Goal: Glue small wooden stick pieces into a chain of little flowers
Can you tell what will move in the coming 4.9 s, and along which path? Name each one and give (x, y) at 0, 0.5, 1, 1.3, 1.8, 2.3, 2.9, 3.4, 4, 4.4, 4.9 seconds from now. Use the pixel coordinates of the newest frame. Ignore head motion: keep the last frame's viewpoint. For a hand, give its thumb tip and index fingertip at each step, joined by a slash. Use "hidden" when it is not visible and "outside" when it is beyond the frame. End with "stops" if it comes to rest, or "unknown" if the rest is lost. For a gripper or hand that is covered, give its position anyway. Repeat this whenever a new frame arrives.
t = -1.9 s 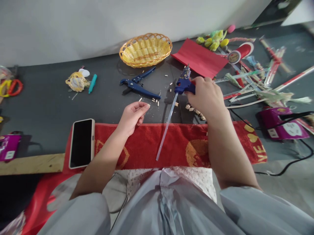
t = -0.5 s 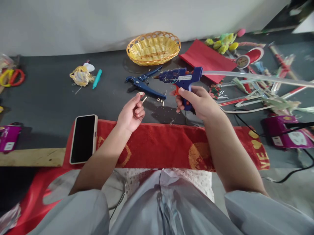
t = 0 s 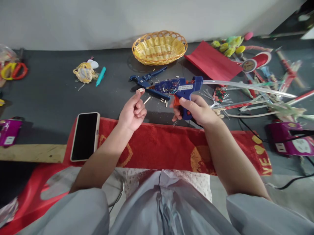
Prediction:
blue hot glue gun: (180, 88) (178, 90) (179, 90) (179, 90) (180, 89) (179, 90) (180, 89) (195, 80) (197, 87) (194, 95) (198, 96)
left hand: (140, 87)/(144, 92) (144, 87)/(146, 95) (145, 87)/(147, 96) (145, 88)/(147, 96) (144, 89)/(147, 96) (145, 90)/(147, 96) (146, 90)/(147, 97) (145, 89)/(146, 94) (147, 90)/(147, 95) stops
right hand: (179, 99)/(174, 108) (178, 101)/(174, 111) (177, 102)/(176, 112) (177, 101)/(179, 113) (178, 101)/(179, 112) (178, 102)/(177, 112) (179, 102)/(179, 111) (184, 95)/(185, 99) (196, 99)/(199, 88) (207, 104)/(202, 95) (174, 102)/(172, 102)

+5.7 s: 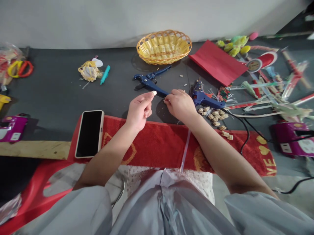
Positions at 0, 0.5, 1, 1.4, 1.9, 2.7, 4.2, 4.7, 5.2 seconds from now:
small cluster of glued wooden sticks: (155, 93) (156, 94) (160, 97) (159, 95) (162, 97) (164, 101) (165, 102) (165, 100) (167, 102)
short wooden stick piece: (166, 97) (166, 95) (169, 97) (169, 100) (170, 100) (167, 101) stops
left hand: (155, 92)/(156, 96) (157, 92)/(157, 97) (163, 96)/(160, 101) (162, 94)/(159, 97) (164, 96)/(161, 98) (168, 100)/(164, 104) (170, 101)/(165, 106) (168, 102)/(164, 100) (168, 104)/(166, 101)
right hand: (167, 100)/(166, 103) (168, 95)/(167, 98) (168, 99)/(168, 100) (171, 103)/(171, 98) (171, 102)/(172, 96) (168, 104)/(171, 101) (168, 105)/(174, 103) (166, 103)/(173, 94) (167, 107)/(176, 98)

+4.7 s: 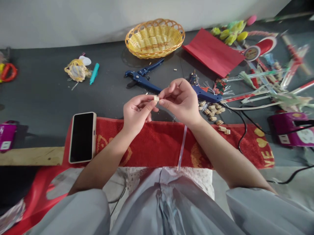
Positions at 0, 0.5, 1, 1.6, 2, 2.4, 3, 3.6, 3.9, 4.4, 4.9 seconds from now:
small cluster of glued wooden sticks: (156, 99) (158, 101) (157, 100) (157, 100) (156, 99) (160, 104) (161, 103) (159, 102) (156, 100) (152, 97) (154, 98)
left hand: (159, 100)/(156, 99) (159, 102)/(158, 100) (160, 102)/(157, 101) (160, 101)/(156, 103) (159, 100)/(156, 102) (160, 102)/(158, 107) (161, 103)/(157, 106) (163, 104)/(158, 105) (161, 99)/(158, 104) (156, 95)/(156, 101) (157, 99)/(155, 105)
right hand: (157, 102)/(164, 91) (158, 107)/(167, 95) (158, 103)/(170, 97) (158, 104)/(169, 96) (158, 106)/(159, 94) (158, 110)/(156, 103) (158, 108)/(159, 103) (158, 107)/(156, 105) (159, 103)/(154, 104) (172, 86)/(168, 88) (158, 101)/(156, 103)

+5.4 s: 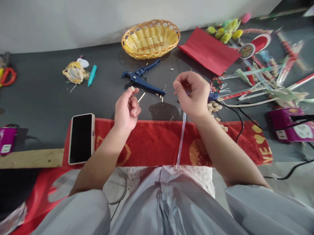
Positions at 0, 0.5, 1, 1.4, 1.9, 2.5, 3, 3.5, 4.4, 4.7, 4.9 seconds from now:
blue hot glue gun: (191, 88) (191, 88) (191, 88) (191, 88) (191, 88) (191, 88) (191, 88) (191, 88) (195, 78) (196, 69) (197, 54)
small cluster of glued wooden sticks: (132, 88) (142, 93) (154, 100) (155, 100) (155, 101) (154, 103) (150, 99) (153, 101) (152, 100) stops
left hand: (132, 85)/(137, 92) (142, 89)/(145, 98) (156, 101)/(156, 103) (155, 99)/(156, 105) (156, 100)/(152, 107) (156, 104)/(153, 107) (150, 99)/(148, 102) (151, 102)/(151, 105) (151, 101)/(150, 103) stops
right hand: (174, 82)/(175, 89) (154, 107)/(156, 111) (156, 104)/(154, 101) (157, 102)/(155, 101) (156, 105)/(151, 101) (156, 105)/(151, 103) (168, 88)/(168, 95) (204, 92)/(201, 85) (198, 89)/(199, 80) unknown

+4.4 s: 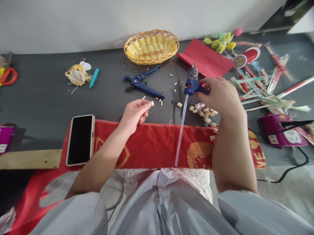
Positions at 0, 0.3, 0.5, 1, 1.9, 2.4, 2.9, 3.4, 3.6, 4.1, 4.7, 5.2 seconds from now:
blue hot glue gun: (193, 84) (193, 77) (194, 66) (181, 79) (175, 84) (177, 84) (180, 82) (179, 83) (180, 83) (180, 83) (197, 73) (189, 90)
small cluster of glued wooden sticks: (152, 103) (151, 103) (151, 102) (143, 95) (146, 96) stops
left hand: (151, 105)/(150, 107) (150, 104)/(149, 106) (150, 104)/(149, 106) (141, 97)/(144, 99) (147, 96)/(140, 107) (148, 97)/(142, 107) (147, 97)/(142, 106) (149, 97)/(145, 102) (149, 97)/(145, 103) (149, 97)/(145, 102) (147, 97)/(144, 101) (146, 96)/(144, 101)

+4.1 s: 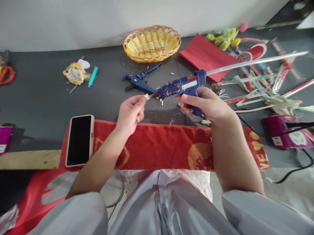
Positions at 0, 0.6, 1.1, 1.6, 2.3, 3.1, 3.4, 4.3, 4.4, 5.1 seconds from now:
blue hot glue gun: (184, 86) (201, 73) (191, 90) (190, 94) stops
small cluster of glued wooden sticks: (147, 97) (146, 96) (146, 96) (147, 97) (147, 97) (149, 98) (150, 99) (153, 102) stops
short wooden stick piece: (157, 98) (157, 98) (157, 98) (157, 98) (156, 98) (158, 98) (157, 102) (152, 104) stops
left hand: (149, 97)/(146, 102) (147, 97)/(144, 101) (147, 96)/(144, 101) (149, 97)/(146, 101) (148, 97)/(146, 100) (149, 99)/(148, 101) (150, 100)/(149, 101) (155, 103)/(153, 106) (155, 103)/(154, 105) (156, 103)/(152, 107)
right hand: (178, 96)/(183, 106) (193, 88)/(199, 86) (202, 98)/(197, 87) (181, 98)/(175, 94) (159, 99)/(157, 98) (159, 95)/(160, 97) (158, 105)/(163, 98) (154, 106)/(155, 103) (153, 106)/(155, 103) (154, 107)/(157, 105)

